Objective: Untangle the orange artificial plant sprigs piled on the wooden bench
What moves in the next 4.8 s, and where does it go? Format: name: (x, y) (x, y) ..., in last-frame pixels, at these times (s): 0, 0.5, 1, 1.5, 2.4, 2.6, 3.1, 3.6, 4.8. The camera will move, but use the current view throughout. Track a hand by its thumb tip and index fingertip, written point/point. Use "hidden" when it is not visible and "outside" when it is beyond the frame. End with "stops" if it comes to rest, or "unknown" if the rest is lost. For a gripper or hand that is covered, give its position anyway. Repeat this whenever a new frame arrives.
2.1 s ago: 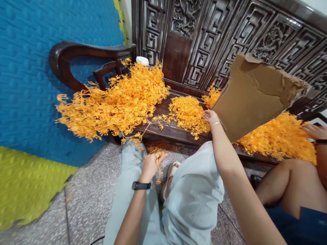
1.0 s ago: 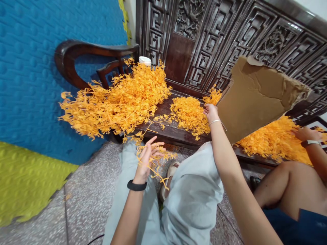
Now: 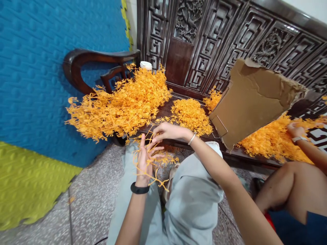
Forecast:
orange artificial plant sprig: (153, 162) (148, 160) (152, 158) (151, 162) (152, 160) (154, 162) (173, 126) (156, 159) (163, 146)
left hand: (144, 145)/(144, 134) (148, 146)/(152, 148) (149, 146)/(153, 148) (143, 144)/(151, 134) (139, 146)/(154, 137) (148, 147)/(152, 141) (143, 144)/(149, 138) (151, 146)/(152, 138) (164, 144)/(163, 149)
right hand: (152, 143)/(156, 143) (153, 131)/(156, 133) (193, 96)/(192, 99) (204, 114)/(204, 114) (161, 150)/(152, 140) (155, 158)/(149, 150) (163, 120)/(166, 119) (168, 169)/(154, 171) (163, 114)/(166, 114)

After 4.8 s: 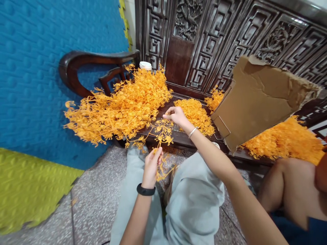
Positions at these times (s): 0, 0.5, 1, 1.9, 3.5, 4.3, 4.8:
orange artificial plant sprig: (162, 150) (162, 152) (167, 151) (168, 149) (165, 153) (154, 149) (160, 147)
left hand: (164, 148)/(163, 153) (159, 148)/(159, 154) (165, 150)/(163, 152) (166, 150)/(167, 151) (159, 149)/(162, 151) (144, 148)/(148, 148) (155, 148)/(159, 147)
right hand: (162, 116)/(166, 117) (196, 92)/(198, 92) (198, 107)/(200, 105) (167, 121)/(171, 123) (198, 103)/(198, 102) (164, 137)/(158, 136) (166, 124)/(167, 125)

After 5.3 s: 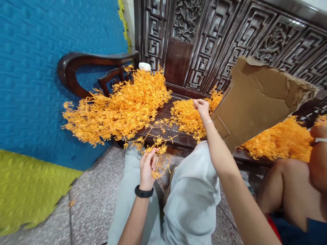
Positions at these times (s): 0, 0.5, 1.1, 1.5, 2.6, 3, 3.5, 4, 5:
orange artificial plant sprig: (159, 152) (159, 154) (160, 155) (162, 148) (160, 159) (161, 162) (157, 153) (156, 151) (168, 159)
left hand: (156, 150)/(159, 151) (153, 150)/(157, 149) (157, 150)/(160, 150) (162, 151)/(165, 148) (150, 148)/(161, 149) (147, 150)/(166, 155) (154, 147)/(160, 150) (150, 146)/(158, 149) (157, 149)/(163, 161)
right hand: (193, 100)/(193, 102) (196, 104)/(198, 103) (162, 140)/(162, 138) (163, 112)/(166, 112) (177, 116)/(177, 119) (159, 155)/(158, 153) (153, 135)/(156, 135) (154, 126)/(156, 128) (201, 101)/(201, 100)

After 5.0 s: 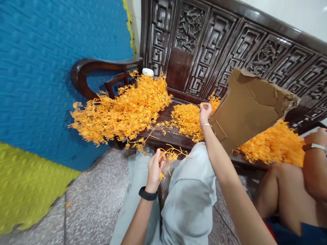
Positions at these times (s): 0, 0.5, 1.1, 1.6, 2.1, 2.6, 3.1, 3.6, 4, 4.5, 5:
orange artificial plant sprig: (169, 157) (159, 155) (151, 166) (151, 163) (158, 156) (173, 154) (166, 153) (160, 158) stops
left hand: (159, 148)/(165, 160) (144, 148)/(154, 158) (143, 154)/(151, 150) (146, 155)/(153, 152) (152, 148)/(156, 157) (169, 152)/(169, 160) (164, 150)/(167, 150) (157, 149)/(161, 145) (157, 148)/(161, 143) (157, 148)/(161, 144) (159, 148)/(163, 150)
right hand: (201, 105)/(201, 104) (198, 114)/(198, 111) (170, 128)/(169, 130) (152, 143)/(152, 140) (166, 131)/(169, 131) (200, 111)/(201, 113) (199, 116)/(200, 114) (177, 132)/(173, 136) (165, 143)/(162, 143) (162, 144)/(159, 144) (163, 137)/(166, 138)

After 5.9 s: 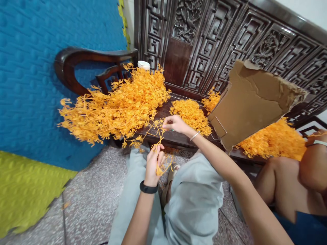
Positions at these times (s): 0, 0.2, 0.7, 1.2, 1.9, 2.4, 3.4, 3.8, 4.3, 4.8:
orange artificial plant sprig: (160, 151) (159, 151) (168, 154) (167, 160) (164, 158) (164, 158) hidden hidden hidden hidden
left hand: (161, 145)/(164, 148) (160, 145)/(163, 149) (163, 149)/(170, 146) (153, 145)/(163, 137) (143, 147)/(155, 137) (147, 157)/(160, 140) (163, 168)/(162, 168) (152, 141)/(152, 135) (147, 132)/(149, 132) (147, 113)/(147, 111)
right hand: (162, 127)/(165, 127) (158, 127)/(162, 127) (189, 107)/(191, 106) (200, 111)/(200, 108) (198, 112)/(202, 105) (197, 114)/(202, 106) (195, 111)/(197, 104) (183, 115)/(181, 115) (159, 126)/(155, 120) (157, 107)/(157, 108)

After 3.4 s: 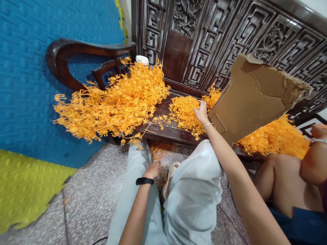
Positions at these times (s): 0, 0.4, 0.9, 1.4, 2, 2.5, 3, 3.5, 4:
orange artificial plant sprig: (148, 126) (148, 126) (150, 123) (148, 122) (150, 112) (154, 99) (170, 125) (155, 120) (162, 138)
left hand: (162, 166)/(162, 166) (151, 139)/(151, 132) (146, 130)/(148, 129) (146, 110)/(145, 108) (147, 118)/(144, 113) (144, 122)/(137, 109) (150, 100)/(158, 108) (145, 105)/(153, 102) (153, 129)/(164, 139)
right hand: (194, 109)/(197, 102) (183, 113)/(180, 112) (158, 123)/(154, 118) (156, 104)/(155, 105) (164, 90)/(162, 91) (179, 84)/(176, 87) (175, 100)/(171, 99) (174, 113)/(167, 109) (170, 107)/(166, 102)

